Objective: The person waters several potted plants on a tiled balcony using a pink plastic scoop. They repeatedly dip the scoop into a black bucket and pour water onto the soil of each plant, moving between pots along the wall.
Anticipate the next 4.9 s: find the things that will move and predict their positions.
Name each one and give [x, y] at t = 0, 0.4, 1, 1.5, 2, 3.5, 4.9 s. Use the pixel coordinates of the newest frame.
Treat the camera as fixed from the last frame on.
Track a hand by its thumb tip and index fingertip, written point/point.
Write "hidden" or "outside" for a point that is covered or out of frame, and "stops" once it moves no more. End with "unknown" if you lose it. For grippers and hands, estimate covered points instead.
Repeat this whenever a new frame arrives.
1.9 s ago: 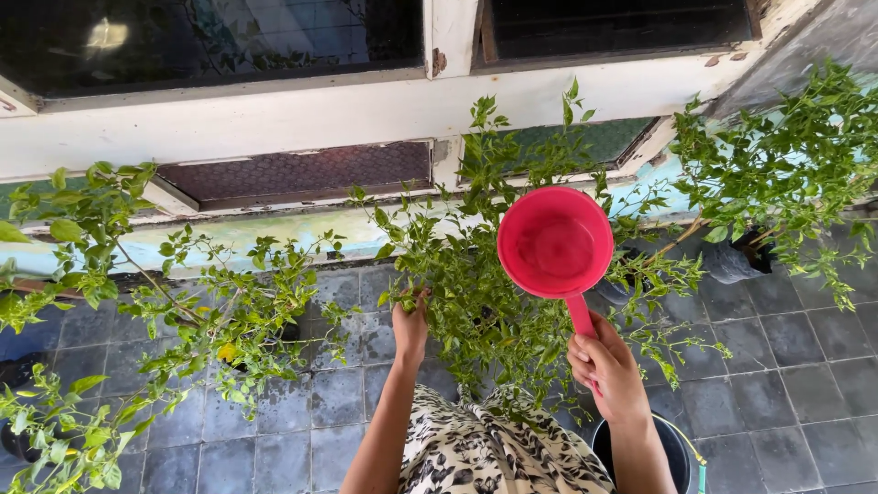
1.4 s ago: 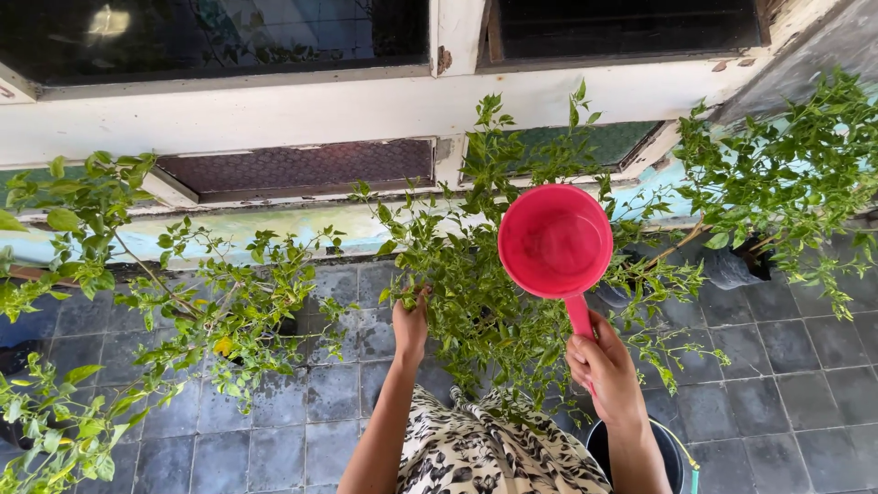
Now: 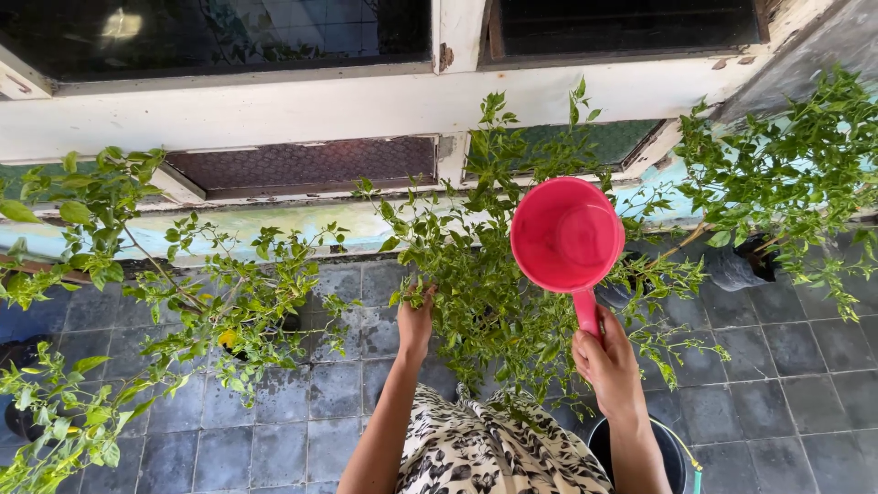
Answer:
pink plastic water scoop: [568, 240] [558, 244] [556, 252] [569, 271] [557, 295] outside [776, 201]
left hand: [430, 293]/[425, 282] [427, 293]/[425, 280] [425, 290]/[430, 281] [432, 296]/[426, 277] [446, 310]/[451, 292] [682, 313]/[692, 302] [609, 250]/[611, 237]
right hand: [578, 335]/[574, 306] [578, 337]/[569, 306] [577, 342]/[565, 313] [582, 367]/[570, 337] [567, 397]/[557, 365] outside/[873, 432] [752, 315]/[752, 283]

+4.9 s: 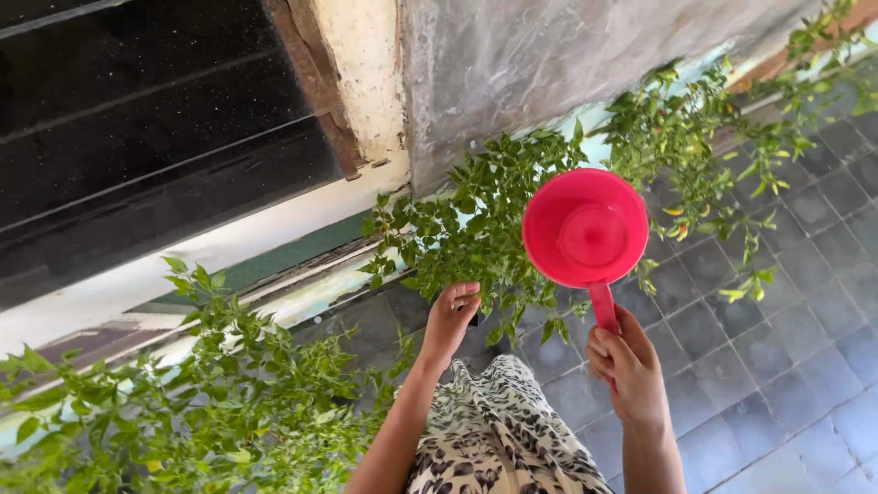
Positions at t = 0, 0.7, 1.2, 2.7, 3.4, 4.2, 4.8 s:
pink plastic water scoop: [586, 233] [557, 213] [547, 204] [533, 198] [541, 190] [549, 193] [603, 199]
left hand: [477, 302]/[476, 287] [510, 314]/[490, 291] [507, 302]/[495, 288] [497, 290]/[486, 273] [505, 281]/[495, 264] [516, 277]/[506, 260] [554, 280]/[543, 263]
right hand: [601, 335]/[592, 305] [599, 299]/[583, 269] [599, 276]/[580, 254] [593, 269]/[570, 243] [598, 259]/[581, 235] [612, 257]/[585, 237] [661, 265]/[634, 246]

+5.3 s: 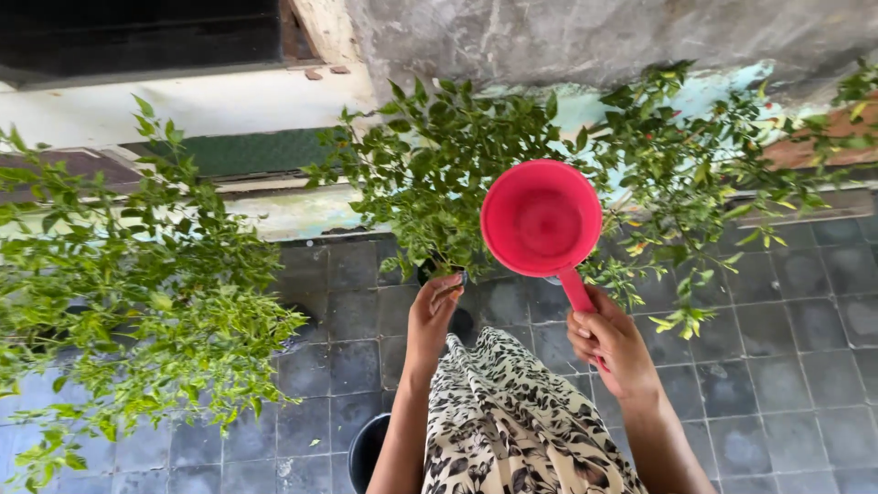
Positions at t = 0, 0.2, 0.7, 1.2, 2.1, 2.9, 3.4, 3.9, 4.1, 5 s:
pink plastic water scoop: [542, 224] [551, 239] [642, 237] [770, 170] [746, 130] [761, 129] [761, 140] [741, 138] [743, 142] [732, 143]
left hand: [455, 292]/[457, 279] [467, 296]/[467, 285] [505, 269]/[507, 260] [618, 248]/[618, 238] [634, 236]/[634, 226] stops
right hand: [575, 315]/[566, 286] [584, 334]/[574, 302] [661, 340]/[650, 305] [776, 271]/[770, 243] [766, 218]/[759, 194] [781, 221]/[771, 198] [769, 232]/[769, 206] [762, 229]/[755, 204] [760, 230]/[754, 208] [754, 229]/[746, 206]

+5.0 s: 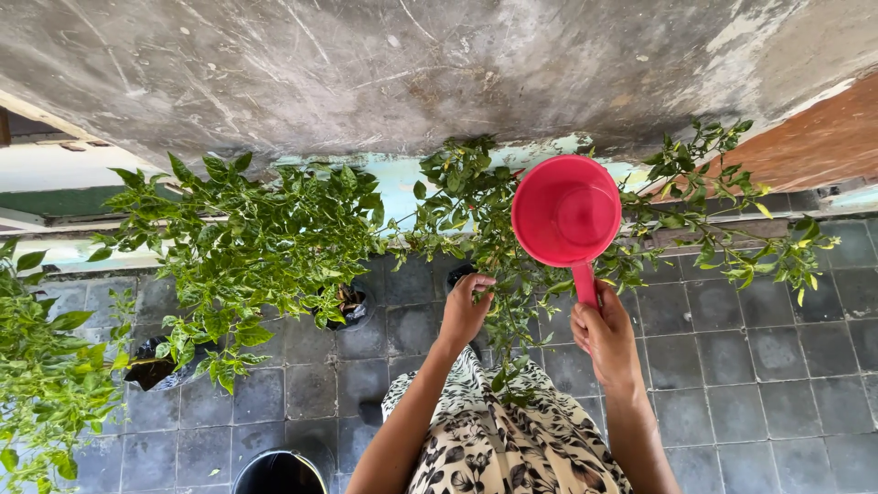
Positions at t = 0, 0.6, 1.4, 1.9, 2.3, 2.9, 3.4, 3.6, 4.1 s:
pink plastic water scoop: [567, 217] [566, 214] [558, 214] [585, 207] [580, 199] [492, 210] [404, 203] [384, 198] [389, 199]
left hand: [490, 293]/[494, 281] [488, 294]/[493, 271] [486, 289]/[492, 269] [492, 290]/[490, 271] [426, 295]/[421, 280] [345, 313]/[332, 296] [346, 301]/[328, 284] stops
right hand: [578, 307]/[579, 281] [575, 305]/[578, 280] [575, 301]/[574, 274] [611, 297]/[605, 269] [618, 291]/[604, 266] [547, 298]/[528, 270] [456, 283]/[448, 252] [431, 277]/[425, 246] [436, 276]/[431, 247]

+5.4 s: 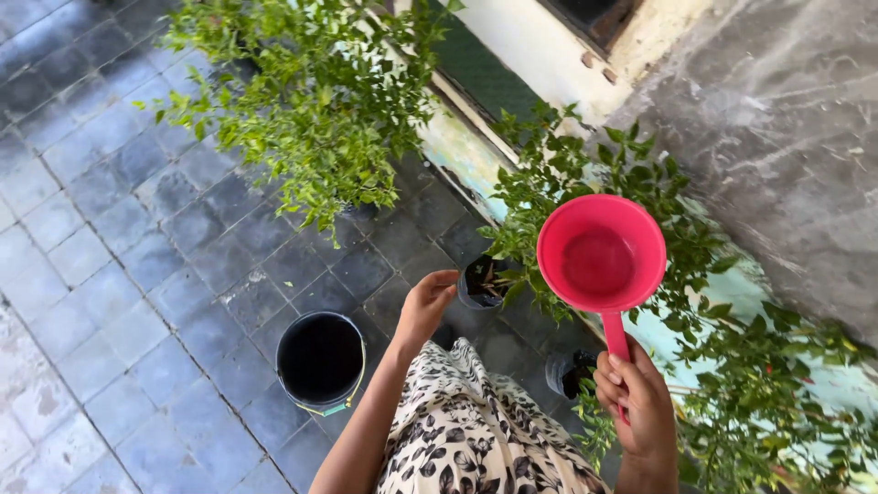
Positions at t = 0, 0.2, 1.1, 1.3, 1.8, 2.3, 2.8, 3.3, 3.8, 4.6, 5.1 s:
pink plastic water scoop: [602, 259] [574, 258] [491, 265] [493, 263] [495, 239] [484, 209] [457, 164] [442, 145] [429, 153] stops
left hand: [452, 290]/[456, 275] [414, 299]/[416, 283] [378, 269]/[386, 255] [385, 265]/[389, 251] [395, 264]/[394, 248] [399, 237]/[394, 218] [382, 216]/[377, 197] [359, 208]/[360, 186] [335, 200]/[337, 179] [329, 197]/[340, 171] [328, 191]/[342, 171]
right hand: [614, 362]/[601, 334] [589, 360]/[575, 330] [520, 364]/[507, 328] [527, 359]/[512, 328] [535, 322]/[517, 298] [523, 292]/[506, 272] [476, 252]/[464, 235] [425, 234]/[425, 214] [385, 235]/[390, 219] [384, 225]/[405, 206] [385, 227]/[396, 213]

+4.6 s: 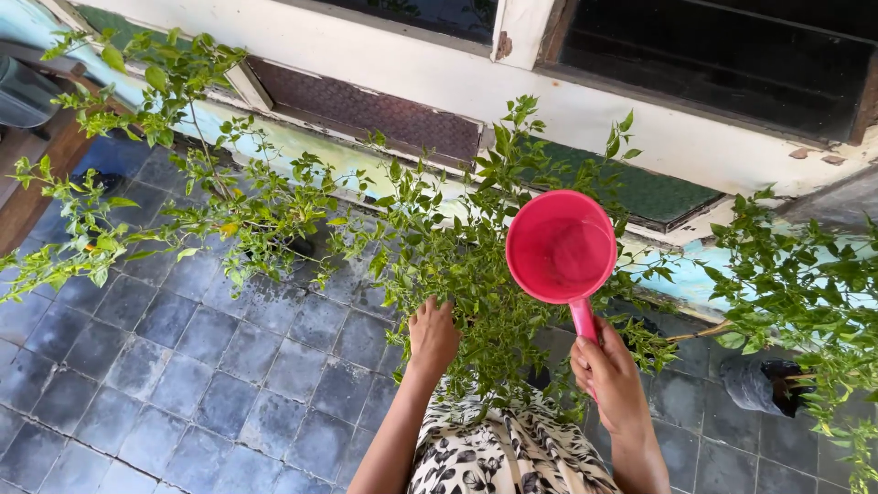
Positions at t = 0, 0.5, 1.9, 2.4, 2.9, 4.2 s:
left hand: [454, 332]/[445, 304] [458, 330]/[453, 305] [461, 322]/[462, 295] [465, 321]/[466, 294] stops

